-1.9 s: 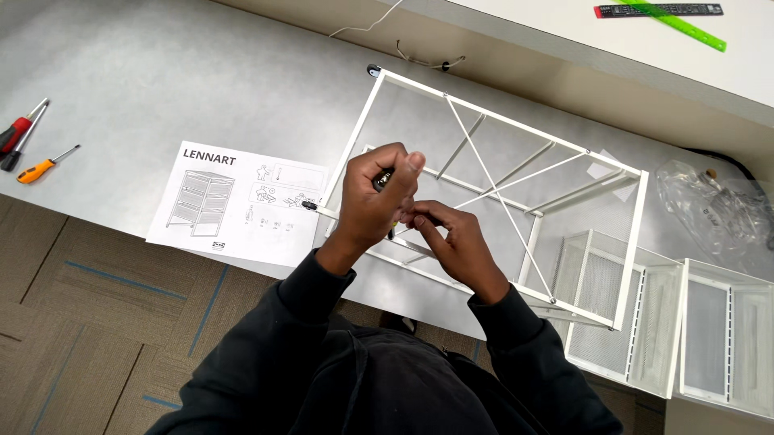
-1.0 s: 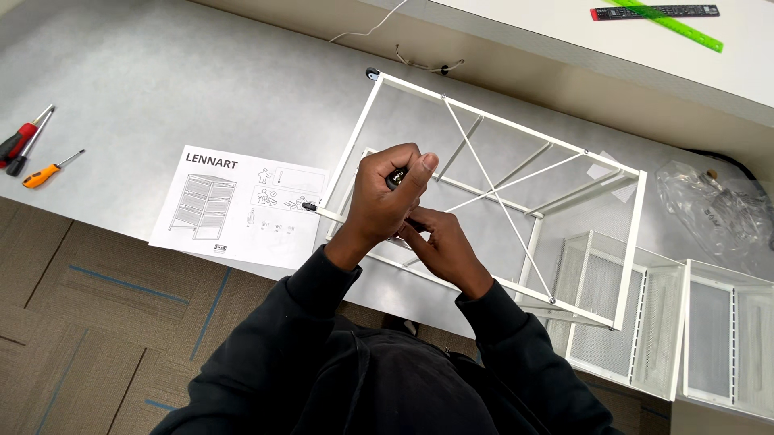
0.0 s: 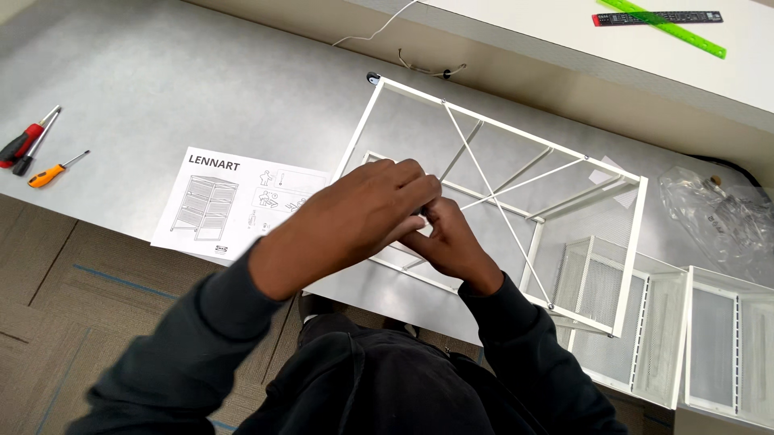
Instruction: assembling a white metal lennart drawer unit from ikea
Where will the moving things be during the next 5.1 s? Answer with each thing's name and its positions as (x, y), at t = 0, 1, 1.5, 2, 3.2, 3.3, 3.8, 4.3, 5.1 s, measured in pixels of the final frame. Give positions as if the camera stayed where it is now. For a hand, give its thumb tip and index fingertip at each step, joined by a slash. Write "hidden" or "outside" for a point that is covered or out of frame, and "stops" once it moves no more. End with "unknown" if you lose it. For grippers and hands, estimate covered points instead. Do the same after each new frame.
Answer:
black and yellow screwdriver: (402, 207) (397, 213) (395, 218) (395, 212) (394, 207) (393, 208) (389, 209) (383, 156) (458, 83)
white metal drawer unit frame: (489, 205) (489, 205) (489, 205) (489, 205) (489, 205) (489, 205) (485, 207) (474, 216) (476, 221)
left hand: (427, 222)/(418, 198) (367, 221)/(390, 191) (368, 206)/(392, 190) (359, 194)/(373, 189) (414, 195)/(421, 206) (419, 194)/(404, 234) (433, 207)/(411, 236) (426, 144)/(420, 167) (454, 206)/(463, 170)
right hand: (394, 230)/(394, 220) (371, 218)/(368, 195) (368, 222)/(362, 197) (368, 217)/(363, 195) (377, 249)/(382, 217) (389, 260)/(397, 233) (389, 256)/(393, 245) (399, 252)/(407, 207) (435, 94)/(437, 94)

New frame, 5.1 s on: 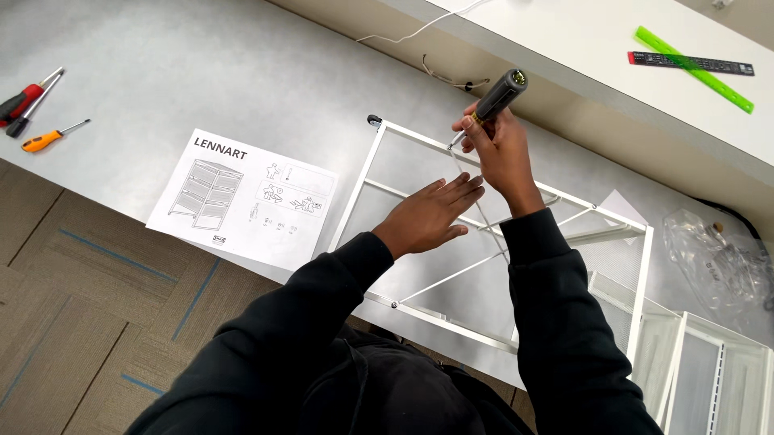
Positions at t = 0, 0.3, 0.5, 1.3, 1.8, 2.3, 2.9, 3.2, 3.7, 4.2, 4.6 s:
black and yellow screwdriver: (491, 106) (491, 103) (490, 104) (492, 95) (491, 109) (482, 116) (467, 122) (468, 117) (473, 123) (480, 124) (485, 125)
left hand: (469, 229)/(482, 193) (468, 226)/(480, 192) (466, 225)/(481, 191) (502, 101)/(512, 69) (551, 58)/(516, 93) (506, 89)/(501, 79) (495, 99)/(489, 86) (482, 99)/(495, 87) (495, 94)/(499, 96) (565, 97)/(523, 117) (542, 43)/(502, 94)
right hand: (466, 115)/(467, 114) (466, 112)/(467, 112) (465, 114)/(466, 113) (460, 121)/(456, 127) (474, 118)/(472, 115) (467, 116)/(487, 115) (478, 117)/(491, 120) (463, 110)/(485, 123) (467, 140)/(487, 108) (469, 235)/(482, 212) (460, 246)/(471, 224)

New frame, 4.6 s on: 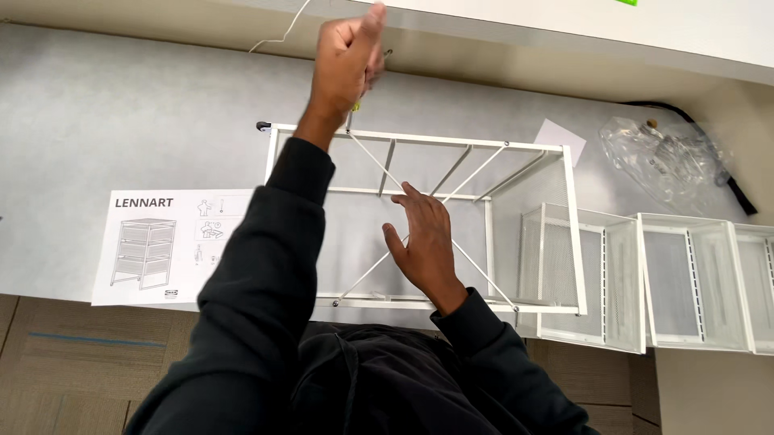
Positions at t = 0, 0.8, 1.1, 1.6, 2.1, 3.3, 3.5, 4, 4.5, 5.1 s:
black and yellow screwdriver: (357, 101) (341, 92) (348, 68) (521, 296) (656, 298) (625, 236) (627, 254) (629, 309) (595, 288) (554, 223)
white metal drawer unit frame: (420, 220) (421, 220) (419, 218) (419, 218) (424, 213) (504, 196) (517, 222) (452, 197) (415, 203) (409, 159)
left hand: (373, 3)/(362, 65) (367, 44)/(341, 88) (389, 36)/(374, 79) (570, 308)/(546, 300) (490, 305)/(489, 279) unknown
right hand: (389, 225)/(394, 201) (386, 225)/(390, 203) (390, 223)/(404, 185) (467, 253)/(484, 243) (642, 274)/(613, 288) (634, 256)/(608, 256) (639, 261)/(608, 256) (612, 275)/(579, 268) (563, 251)/(532, 255) (541, 188)/(514, 196)

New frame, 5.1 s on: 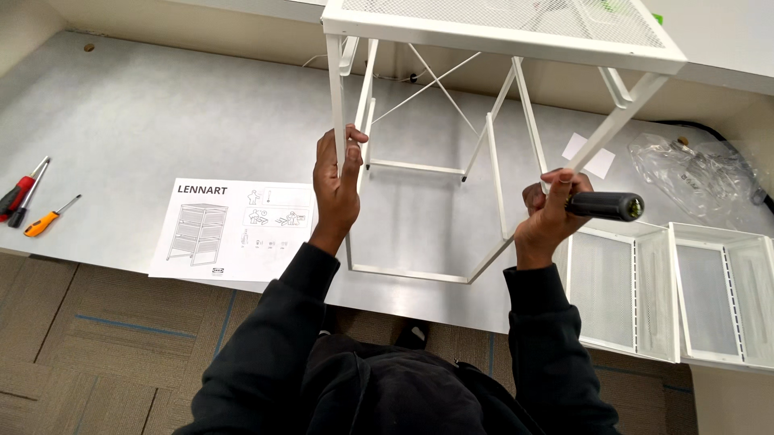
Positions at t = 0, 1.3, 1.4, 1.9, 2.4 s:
black and yellow screwdriver: (587, 204) (548, 196) (542, 217) (357, 264) (294, 244)
white metal drawer unit frame: (453, 139) (461, 114) stops
left hand: (352, 149)/(362, 158) (374, 156)/(367, 137) (372, 185)/(349, 156) (372, 266)/(366, 259) (301, 253)/(285, 233)
right hand: (575, 170)/(548, 181) (539, 172)/(524, 166) (527, 196)/(514, 202) (378, 288)/(373, 276) (449, 336)/(453, 336)

